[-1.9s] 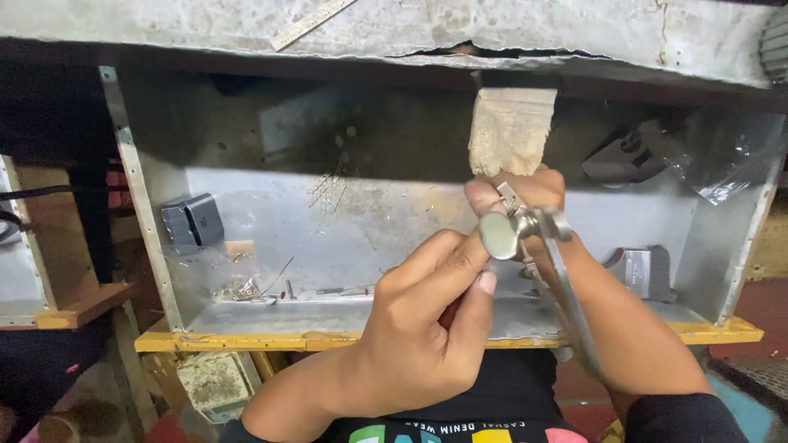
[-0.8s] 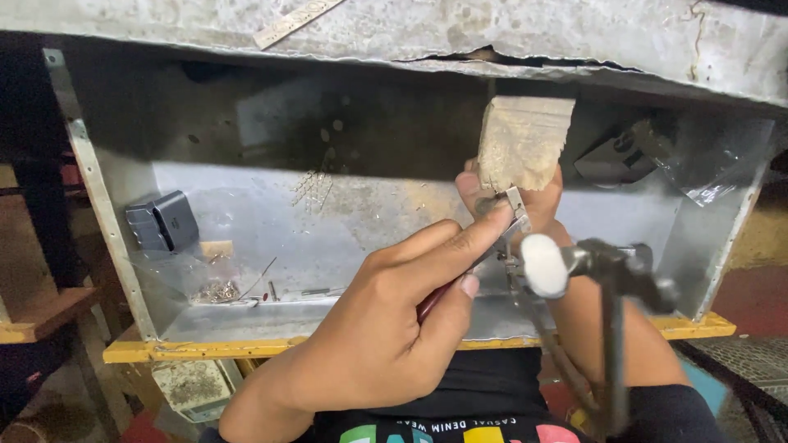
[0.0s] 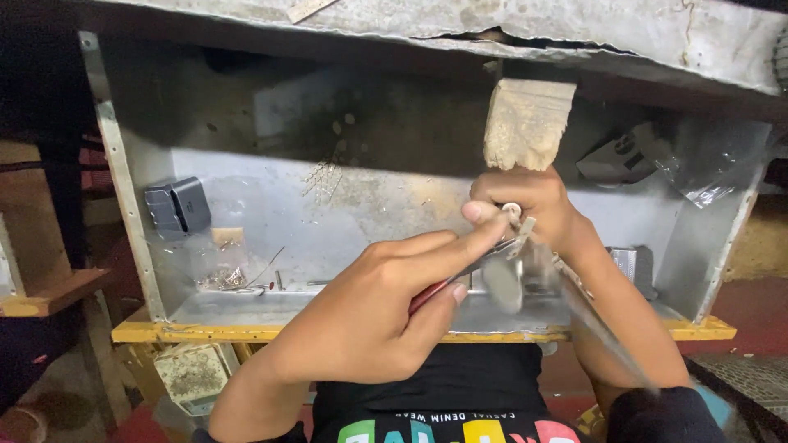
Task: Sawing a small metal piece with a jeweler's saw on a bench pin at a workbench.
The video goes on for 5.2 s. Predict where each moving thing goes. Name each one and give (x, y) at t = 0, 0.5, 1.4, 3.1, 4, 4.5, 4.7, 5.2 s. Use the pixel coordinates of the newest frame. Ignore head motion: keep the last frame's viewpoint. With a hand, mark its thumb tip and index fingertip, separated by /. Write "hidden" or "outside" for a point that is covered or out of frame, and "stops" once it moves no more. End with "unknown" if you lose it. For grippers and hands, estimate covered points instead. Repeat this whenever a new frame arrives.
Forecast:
jeweler's saw: (566, 283) (647, 281) (634, 311) (647, 296) (719, 298) (709, 263) (648, 219) (683, 234)
red-handled pliers: (446, 284) (433, 295) (474, 298) hidden (461, 264) (458, 244) (463, 237) (465, 238)
small metal strip piece: (523, 231) (512, 235) (537, 219) (538, 175) (545, 175) (547, 169) stops
left hand: (454, 289)/(507, 225) (450, 294)/(501, 236) (481, 283)/(513, 225) (485, 253)/(516, 177) (482, 251)/(524, 171) (474, 241)/(527, 166) (470, 240)/(528, 165) (468, 238)/(532, 169)
right hand: (468, 204)/(502, 221) (521, 223)/(511, 220) (563, 218)/(547, 232) (531, 168)/(505, 166) (504, 165)/(492, 156) (507, 169)/(499, 154) (498, 182)/(492, 164) (476, 177)/(475, 155)

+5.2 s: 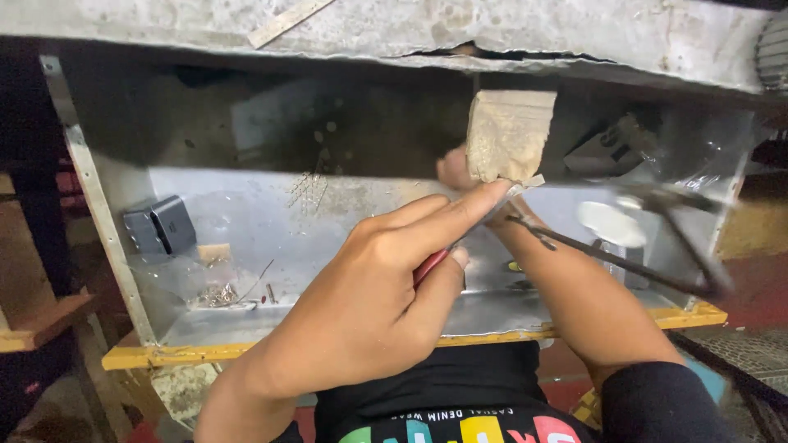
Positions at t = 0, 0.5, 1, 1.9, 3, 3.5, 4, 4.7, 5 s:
jeweler's saw: (665, 228) (690, 254) (618, 211) (579, 191) (617, 246) (606, 236) (600, 219) (581, 204) (582, 203)
red-handled pliers: (443, 256) (438, 253) (436, 252) (434, 253) (434, 274) (434, 267) (436, 260) stops
small metal strip piece: (527, 185) (521, 184) (519, 184) (512, 189) stops
left hand: (447, 255)/(507, 182) (442, 254)/(505, 177) (437, 257)/(504, 180) (438, 254)/(502, 178) (447, 265)/(480, 195) (445, 259)/(480, 187) (447, 263)/(482, 190) stops
right hand: (458, 180)/(457, 156) (468, 171)/(466, 145) (476, 182)/(476, 151) (472, 171)/(473, 133) (448, 160)/(472, 176) (460, 143)/(446, 153) (480, 132)/(461, 148) (492, 138)/(471, 157) (491, 141)/(473, 158)

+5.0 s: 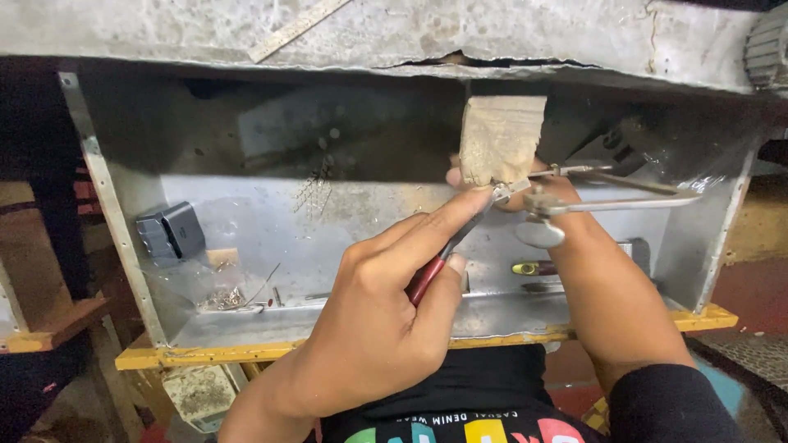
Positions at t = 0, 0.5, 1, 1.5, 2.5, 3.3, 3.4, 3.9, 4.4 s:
jeweler's saw: (591, 206) (620, 234) (582, 188) (624, 188) (573, 172) (696, 259) (740, 299) (770, 310) (709, 269)
red-handled pliers: (440, 258) (437, 260) (434, 259) (433, 257) (431, 264) (471, 359) (485, 358) (540, 313) (488, 263)
small metal strip piece: (513, 188) (511, 191) (509, 189) (509, 189) (502, 197) (548, 261) (566, 264) (637, 225) (547, 225)
left hand: (453, 262)/(485, 194) (453, 263)/(485, 195) (452, 262)/(483, 194) (452, 262)/(483, 195) (445, 274)/(482, 198) (486, 359)/(542, 303) (500, 352)/(560, 300) (526, 283)/(647, 268) (492, 255)/(553, 211)
right hand: (498, 145)/(480, 161) (485, 154)/(478, 164) (470, 159)/(480, 161) (444, 182)/(473, 181) (442, 175)/(477, 177) (537, 202)/(539, 222) (574, 235)/(564, 238) (626, 209)/(615, 211) (542, 226)/(543, 232)

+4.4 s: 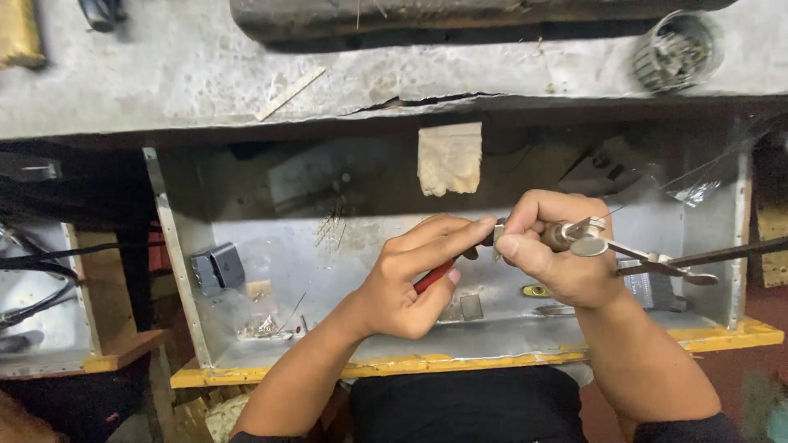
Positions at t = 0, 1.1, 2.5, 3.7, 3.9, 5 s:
jeweler's saw: (650, 261) (651, 254) (638, 252) (509, 258) (546, 237) (568, 269)
red-handled pliers: (446, 267) (426, 256) (445, 277) (442, 288) (442, 269) (425, 250)
small metal strip piece: (499, 234) (486, 212) (483, 215) (485, 227) (476, 214) (456, 190)
left hand: (453, 262)/(490, 218) (439, 252)/(457, 203) (455, 269)/(470, 221) (453, 297)/(454, 245) (453, 280)/(445, 225) (437, 253)/(435, 202)
right hand: (499, 236)/(506, 243) (511, 220)/(511, 215) (510, 204)/(517, 223) (460, 233)/(465, 230) (456, 227)/(486, 230) (480, 198)/(492, 225)

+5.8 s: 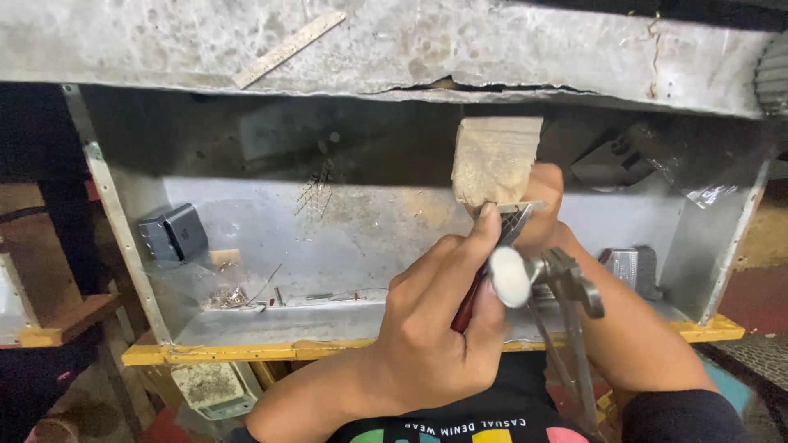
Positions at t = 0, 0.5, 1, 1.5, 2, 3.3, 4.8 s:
jeweler's saw: (566, 302) (562, 311) (574, 303) (541, 315) (561, 318) (568, 325) (570, 328)
red-handled pliers: (480, 277) (506, 239) (494, 272) (503, 235) (499, 236) stops
small metal strip piece: (517, 207) (523, 206) (521, 203) (509, 204) stops
right hand: (477, 193)/(507, 218) (470, 195)/(488, 214) (472, 187)/(494, 212) (526, 172)/(487, 167) (529, 169)/(487, 175) (544, 171)/(471, 160) (546, 172)/(473, 163)

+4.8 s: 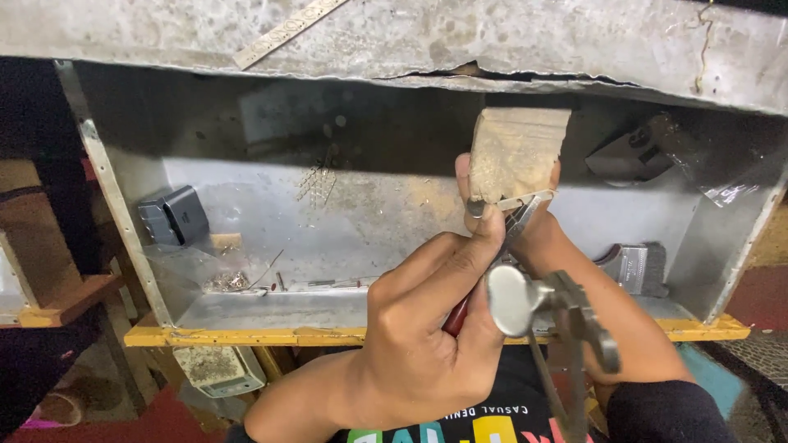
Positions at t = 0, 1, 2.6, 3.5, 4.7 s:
jeweler's saw: (573, 326) (571, 303) (545, 296) (535, 302) (526, 254)
red-handled pliers: (508, 234) (506, 232) (458, 308) (446, 312) (448, 309)
left hand: (488, 274)/(494, 213) (495, 274)/(499, 212) (481, 276)/(502, 225) (468, 278)/(478, 242) (468, 275)/(489, 257)
right hand: (557, 165)/(480, 153) (557, 160)/(500, 134) (522, 149)/(522, 160) (525, 137)/(508, 145) (543, 142)/(507, 131)

